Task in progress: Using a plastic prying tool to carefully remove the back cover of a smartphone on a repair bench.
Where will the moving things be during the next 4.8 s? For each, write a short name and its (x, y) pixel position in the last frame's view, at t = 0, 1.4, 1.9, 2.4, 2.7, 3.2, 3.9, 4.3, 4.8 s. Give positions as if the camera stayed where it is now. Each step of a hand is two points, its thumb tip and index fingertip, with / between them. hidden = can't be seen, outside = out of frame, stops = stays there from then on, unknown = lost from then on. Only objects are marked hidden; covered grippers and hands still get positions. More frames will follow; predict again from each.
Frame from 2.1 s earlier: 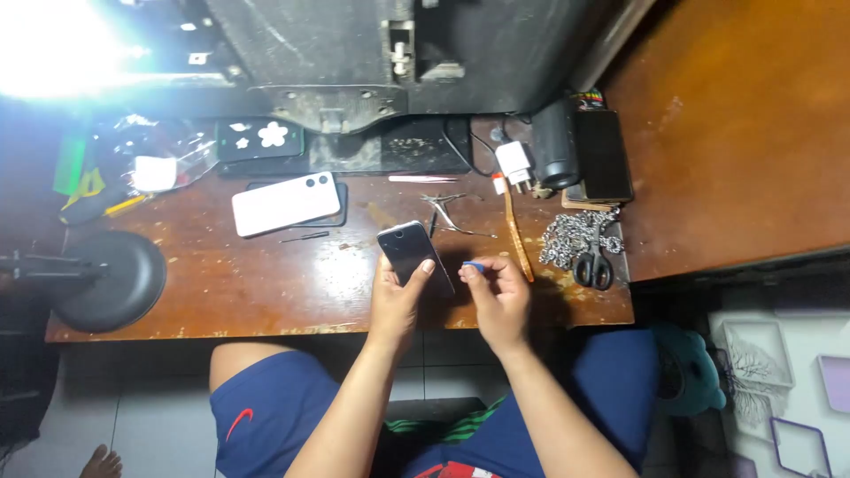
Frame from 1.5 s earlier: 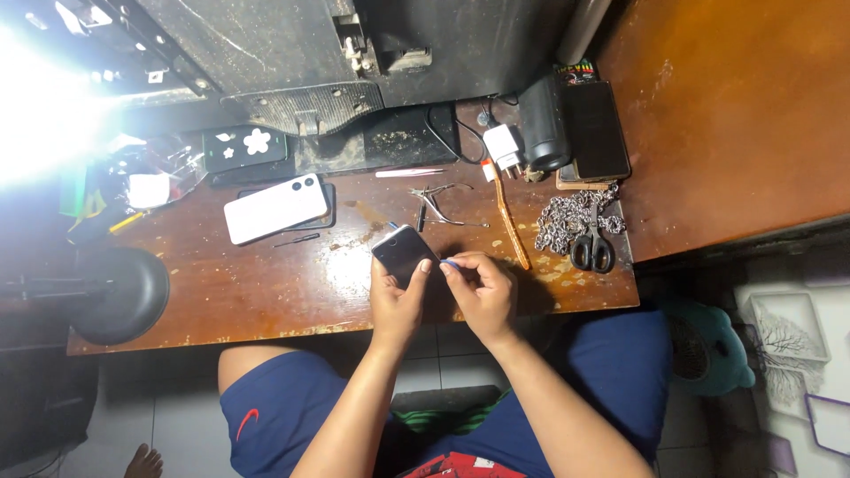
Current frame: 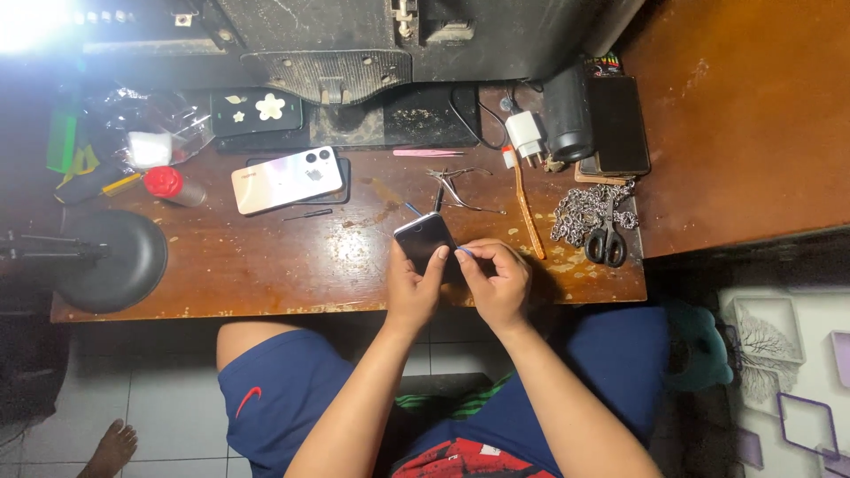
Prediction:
blue plastic prying pick: (465, 251) (467, 250) (466, 250) (470, 249) (467, 249) (462, 229) (455, 212) stops
right hand: (459, 249)/(465, 255) (459, 248)/(465, 255) (460, 248)/(468, 256) (462, 248)/(470, 258) (459, 246)/(466, 256) (457, 227)/(463, 241) (447, 208)/(453, 221) (445, 209)/(452, 215) (449, 210)/(451, 210)

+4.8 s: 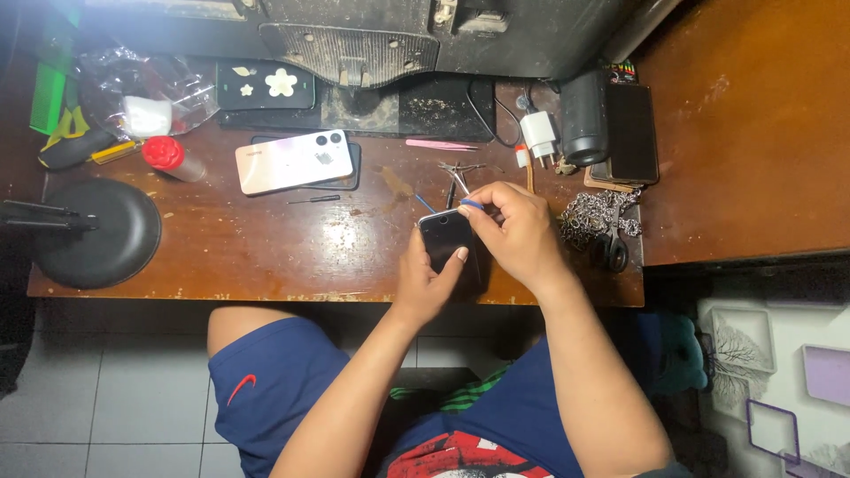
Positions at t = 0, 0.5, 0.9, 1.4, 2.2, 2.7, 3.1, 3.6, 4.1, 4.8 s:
black smartphone: (452, 244) (454, 249) (454, 251) (454, 255) (456, 258) (433, 239) (423, 234) (422, 234) (421, 233) (431, 239)
blue plastic prying pick: (471, 203) (470, 206) (460, 211) (437, 216) (509, 200) (480, 230) (452, 247) (450, 246) (450, 241) (458, 234)
left hand: (463, 250)/(447, 240) (465, 251)/(449, 242) (463, 257)/(450, 247) (468, 265)/(455, 249) (467, 256)/(451, 247) (440, 230)/(426, 220) (433, 223)/(422, 216) (433, 225)/(424, 222) (434, 225)/(423, 222) (444, 235)/(429, 227)
right hand: (469, 206)/(471, 207) (469, 208)/(466, 206) (458, 213)/(457, 210) (437, 218)/(436, 217) (502, 201)/(497, 196) (474, 234)/(481, 230) (454, 244)/(456, 255) (454, 245)/(454, 260) (453, 241)/(455, 254) (456, 232)/(463, 240)

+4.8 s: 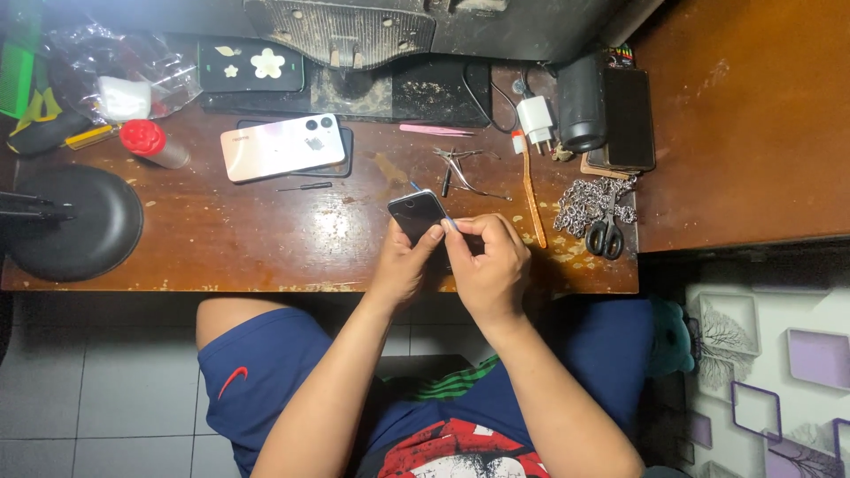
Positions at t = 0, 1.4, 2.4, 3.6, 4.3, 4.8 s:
black smartphone: (425, 228) (443, 241) (456, 246) (454, 198) (409, 216) (407, 214)
blue plastic prying pick: (453, 223) (463, 194) (446, 208) hidden (466, 221) (469, 212)
left hand: (438, 224)/(422, 216) (455, 236)/(442, 222) (468, 252)/(463, 222) (420, 223)/(409, 189) (392, 204)/(414, 200) (395, 213)/(413, 207)
right hand: (452, 221)/(459, 229) (457, 198)/(459, 195) (440, 210)/(437, 202) (490, 200)/(488, 193) (474, 218)/(465, 198) (473, 216)/(480, 212)

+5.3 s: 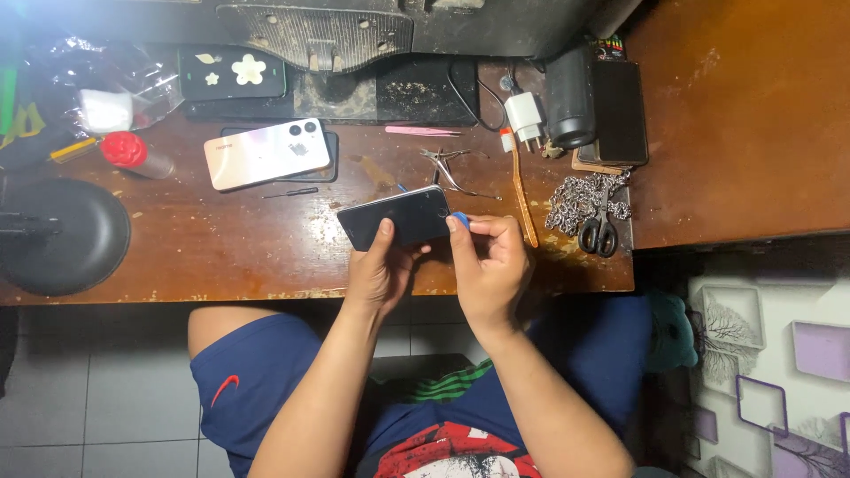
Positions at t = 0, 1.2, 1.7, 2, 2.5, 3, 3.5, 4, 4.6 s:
black smartphone: (393, 219) (417, 230) (395, 226) (377, 223) (384, 221) (383, 220) (383, 220) (387, 224) (394, 225)
blue plastic prying pick: (460, 219) (486, 207) (464, 222) (442, 237) (438, 238) (451, 245) (445, 242) (447, 239) (449, 235)
left hand: (390, 218)/(394, 206) (417, 229)/(412, 217) (391, 217)/(397, 212) (389, 212)/(399, 206) (388, 206)/(399, 215) (384, 205)/(400, 213) (384, 206)/(400, 212) (391, 211)/(394, 215) (404, 215)/(404, 215)
right hand: (453, 221)/(470, 230) (479, 211)/(500, 216) (456, 224)/(473, 219) (433, 237)/(449, 236) (430, 238)/(443, 238) (456, 236)/(461, 239) (447, 239)/(455, 242) (446, 239)/(456, 243) (450, 232)/(457, 233)

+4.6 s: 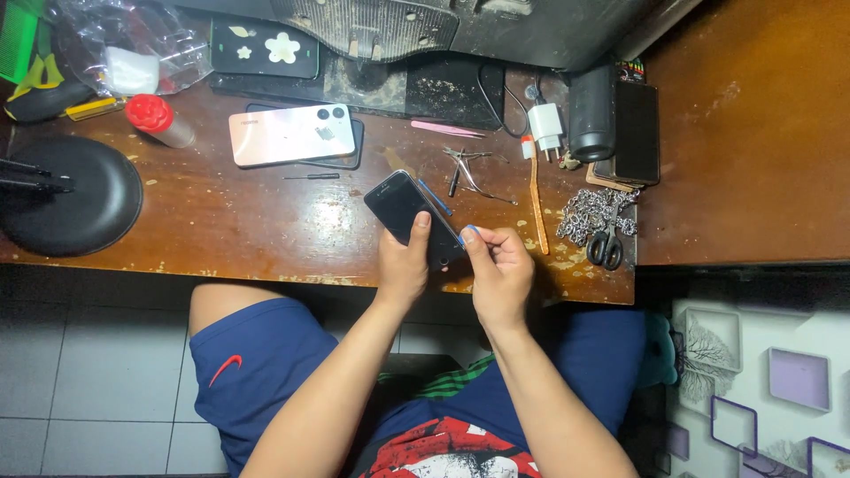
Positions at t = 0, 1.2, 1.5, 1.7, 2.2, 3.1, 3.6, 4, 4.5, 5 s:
black smartphone: (413, 219) (419, 221) (414, 218) (412, 217) (414, 216) (418, 218) (428, 217) (422, 225) (417, 223) (430, 231)
blue plastic prying pick: (467, 234) (467, 228) (461, 219) (458, 216) (452, 207) (456, 209) (469, 220) (460, 235) (453, 241) (462, 228)
left hand: (425, 210)/(422, 211) (435, 217)/(433, 218) (430, 212)/(427, 211) (432, 211)/(425, 208) (434, 212)/(426, 206) (438, 217)/(433, 210) (434, 211)/(411, 182) (418, 212)/(412, 196) (416, 211)/(409, 194) (434, 221)/(427, 205)
right hand: (469, 231)/(474, 233) (464, 228)/(471, 232) (460, 220)/(467, 222) (459, 216)/(466, 218) (451, 206)/(458, 208) (459, 207)/(464, 210) (466, 225)/(479, 219) (461, 237)/(469, 240) (453, 241)/(459, 246) (463, 230)/(473, 232)

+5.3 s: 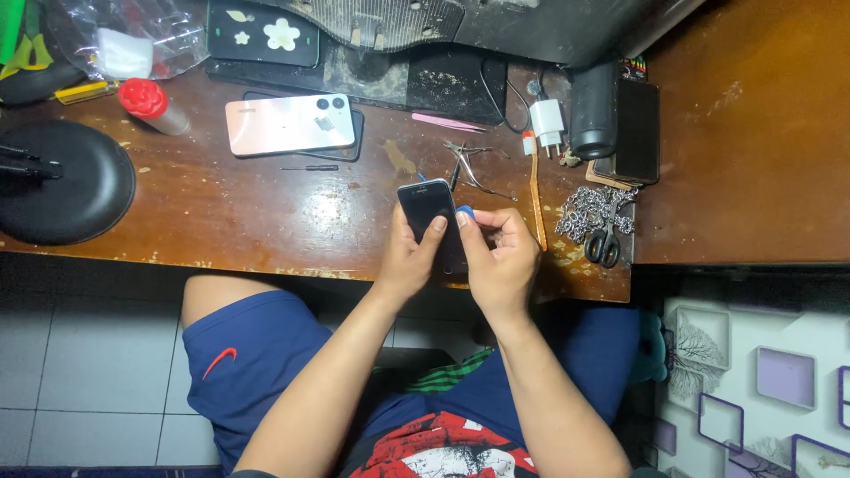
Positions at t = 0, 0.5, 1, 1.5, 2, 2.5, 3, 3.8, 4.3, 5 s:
black smartphone: (434, 227) (440, 229) (439, 220) (414, 245) (418, 241) (424, 248) (427, 244) stops
blue plastic prying pick: (465, 212) (472, 195) (481, 210) (467, 217) (469, 220) stops
orange toothbrush: (535, 191) (535, 191) (535, 191) (535, 191) (535, 191) (535, 191) (535, 191) (537, 191) (536, 201) (540, 208)
left hand: (439, 217)/(431, 199) (448, 217)/(440, 206) (425, 210)/(427, 201) (392, 229)/(374, 223) (400, 227)/(366, 197) (407, 237)/(371, 203) (413, 255)/(390, 222) (244, 165)/(218, 145) (491, 361)/(528, 353) (409, 241)/(419, 231)
right hand: (465, 216)/(473, 217) (471, 197)/(478, 197) (481, 214)/(485, 207) (479, 222)/(477, 206) (446, 257)/(462, 226) (436, 283)/(446, 238) (437, 273)/(447, 237) (535, 216)/(542, 208) (552, 234)/(550, 217) (554, 240)/(550, 219)

